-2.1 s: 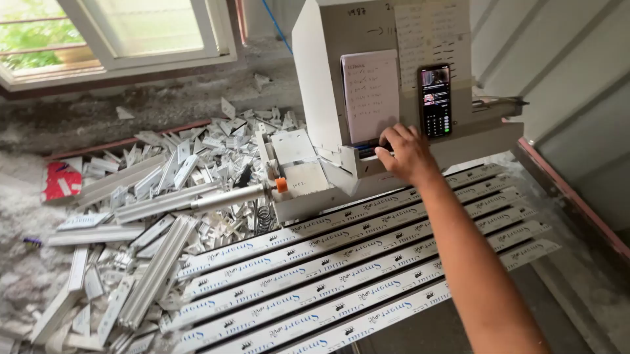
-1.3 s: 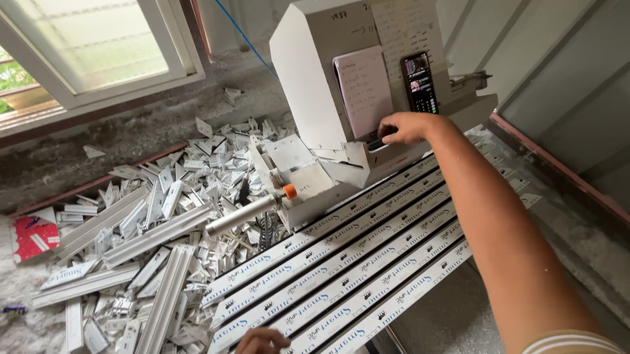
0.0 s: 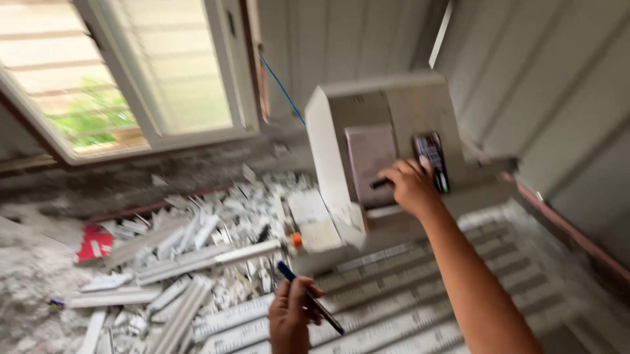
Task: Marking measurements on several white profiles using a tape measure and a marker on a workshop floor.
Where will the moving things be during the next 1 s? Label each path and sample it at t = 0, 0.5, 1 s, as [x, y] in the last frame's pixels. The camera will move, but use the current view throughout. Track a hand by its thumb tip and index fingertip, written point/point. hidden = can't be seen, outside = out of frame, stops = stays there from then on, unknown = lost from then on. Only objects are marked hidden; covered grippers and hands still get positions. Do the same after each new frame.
blue-capped marker pen: [309, 298] outside outside
black marker pen: [384, 181] [389, 214] hidden
left hand: [298, 280]/[310, 283] [307, 350]/[316, 353] outside
right hand: [392, 181]/[382, 175] [400, 318]/[406, 307] outside

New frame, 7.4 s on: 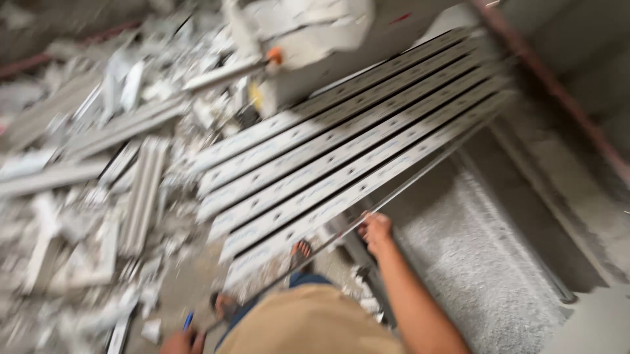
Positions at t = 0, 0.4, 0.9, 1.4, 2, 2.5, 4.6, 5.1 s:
blue-capped marker pen: hidden [197, 298] [199, 285] [201, 280] [198, 277] [199, 280] hidden [314, 243]
steel measuring tape: [364, 216] [367, 205] [357, 200] [359, 199] [361, 199] [363, 200] [435, 145] [430, 134]
right hand: [366, 215]/[364, 214] [368, 205]/[379, 201] [314, 234]/[312, 204] [317, 232]/[314, 205] [318, 234]/[314, 206] [319, 235]/[315, 206] [369, 185]/[358, 192] [320, 240]/[314, 241]

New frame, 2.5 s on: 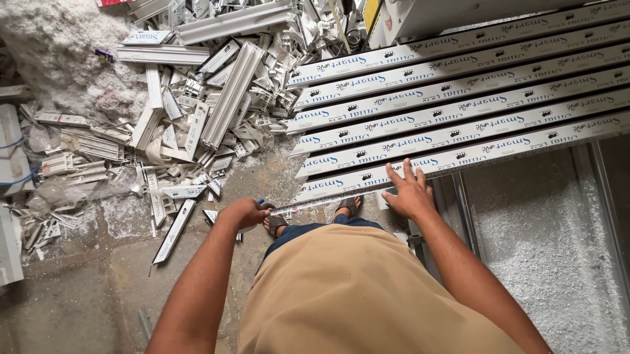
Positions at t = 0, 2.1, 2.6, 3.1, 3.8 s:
blue-capped marker pen: [259, 204] hidden [376, 202] [459, 193] [455, 208]
steel measuring tape: [443, 172] [565, 129] [560, 114] [513, 116] [464, 164]
right hand: [383, 196]/[387, 165] [459, 157]/[441, 163] [383, 201]/[377, 201] [473, 181]/[462, 177] [469, 192]/[460, 194]

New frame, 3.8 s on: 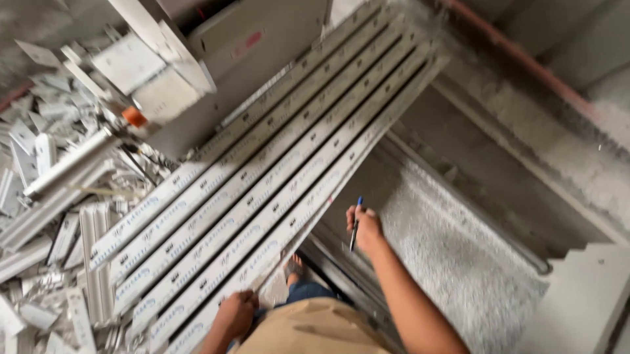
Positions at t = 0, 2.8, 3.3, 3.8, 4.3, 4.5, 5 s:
blue-capped marker pen: [355, 224] [362, 182] [361, 187] [357, 219] [350, 210] [366, 252] [400, 222]
steel measuring tape: [343, 184] [353, 175] [340, 183] [340, 178] [343, 177] [352, 185] [354, 167]
left hand: [253, 300]/[254, 306] [254, 269]/[251, 270] [259, 259]/[250, 262] [263, 257]/[252, 263] [264, 253]/[254, 261] [272, 252]/[261, 262] [278, 251]/[264, 253]
right hand: [360, 205]/[353, 210] [362, 182]/[352, 183] unknown

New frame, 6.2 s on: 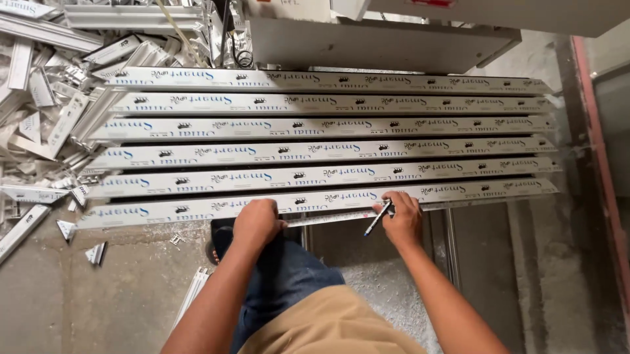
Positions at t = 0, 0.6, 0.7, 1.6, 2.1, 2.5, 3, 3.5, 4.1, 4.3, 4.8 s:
blue-capped marker pen: [378, 217] [411, 217] [447, 213] [512, 213] [518, 207] [410, 206] [397, 200] stops
steel measuring tape: [374, 212] [407, 212] [413, 209] [411, 207] [421, 208] [421, 209] [422, 208] stops
left hand: [286, 226]/[273, 219] [324, 218]/[315, 221] [325, 220]/[318, 217] [328, 218]/[319, 215] [334, 211]/[327, 209] stops
right hand: [376, 205]/[386, 197] [410, 200]/[419, 191] [455, 198]/[466, 196] [501, 192]/[507, 200] [522, 207]/[515, 206] [386, 200]/[385, 199] [373, 207]/[375, 203] stops

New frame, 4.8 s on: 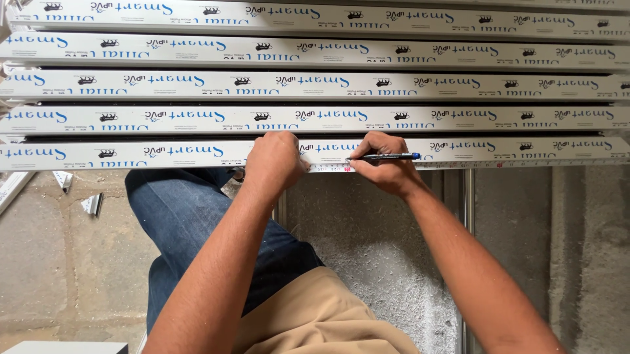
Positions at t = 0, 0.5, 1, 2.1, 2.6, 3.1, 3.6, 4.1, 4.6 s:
blue-capped marker pen: [385, 156] [393, 157] [438, 165] [363, 182] [388, 192] [471, 157] [469, 152] [471, 149] [467, 147]
steel measuring tape: [418, 166] [424, 170] [417, 172] [427, 146] [430, 144] [427, 143] [429, 139] [422, 140] [426, 146]
white mitred uPVC profile: [320, 151] [320, 151] [320, 151] [326, 169] stops
left hand: [306, 165]/[292, 157] [308, 164]/[297, 155] [310, 164]/[299, 163] [309, 147]/[294, 143] [310, 145]/[295, 144] [309, 143]/[293, 142] [313, 142]/[298, 140] [313, 143]/[297, 140] [316, 141]/[304, 137]
right hand: [353, 163]/[358, 161] [359, 164]/[362, 161] [429, 141]/[425, 132] [337, 183]/[361, 160] [348, 191]/[388, 160] [470, 136]/[481, 146] [473, 136]/[485, 145] [473, 135]/[491, 143] [471, 132]/[498, 129]

